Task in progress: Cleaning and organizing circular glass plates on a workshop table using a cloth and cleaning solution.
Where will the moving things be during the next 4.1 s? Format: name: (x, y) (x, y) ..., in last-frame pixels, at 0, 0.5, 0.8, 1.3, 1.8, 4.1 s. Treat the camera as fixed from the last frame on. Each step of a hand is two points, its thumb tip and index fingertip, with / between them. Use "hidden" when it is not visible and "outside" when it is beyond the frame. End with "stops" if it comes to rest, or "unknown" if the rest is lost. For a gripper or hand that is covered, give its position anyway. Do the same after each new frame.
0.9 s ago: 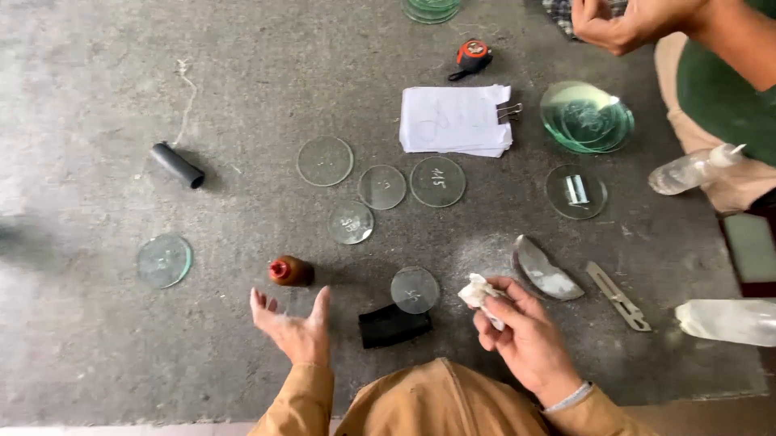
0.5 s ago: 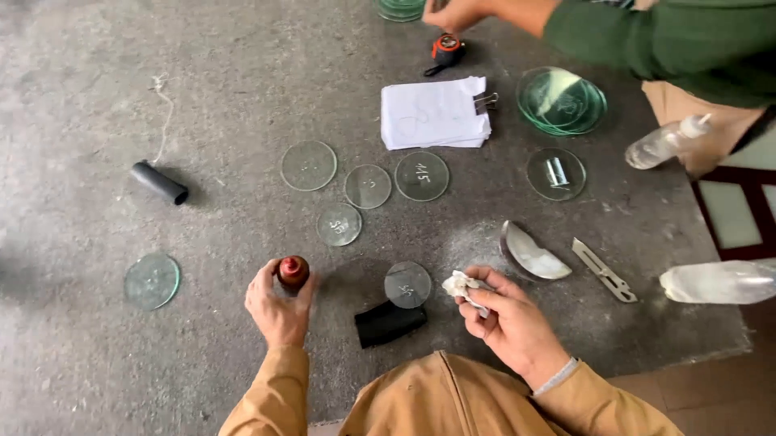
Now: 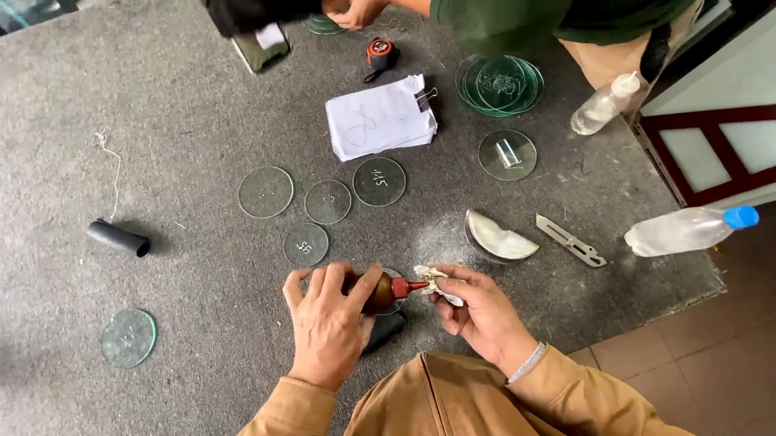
brown squeeze bottle with red nozzle: (373, 291) (378, 282) (382, 281) (387, 279) (254, 302) (181, 316)
small crumpled white cloth: (435, 283) (434, 286) (432, 288) (430, 288) (453, 288) (457, 213)
left hand: (363, 311)/(376, 269) (350, 286)/(381, 263) (350, 283)/(381, 263) (344, 290)/(376, 262) (282, 302)/(244, 298) unknown
right hand: (435, 283)/(426, 271) (436, 285)/(424, 273) (434, 286)/(423, 276) (434, 288)/(423, 278) (456, 288)/(448, 278) (465, 229)/(454, 214)

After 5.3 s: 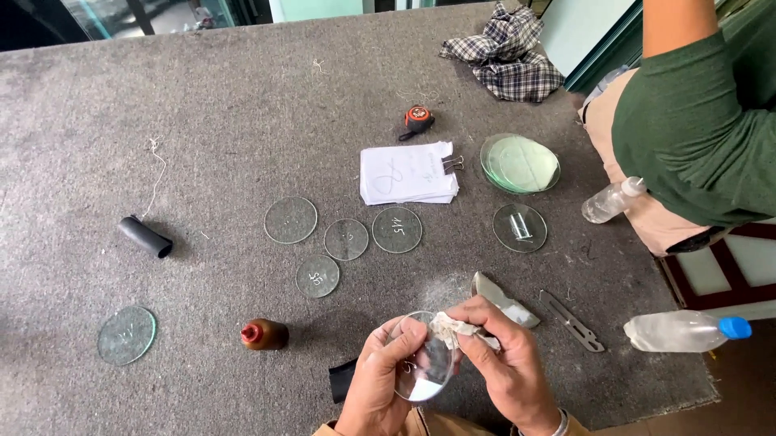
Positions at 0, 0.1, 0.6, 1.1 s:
small crumpled white cloth: (458, 331) (459, 343) (431, 354) (425, 350)
right hand: (460, 335)/(444, 324) (459, 351)/(443, 337) (441, 366)/(424, 345) (436, 363)/(421, 348)

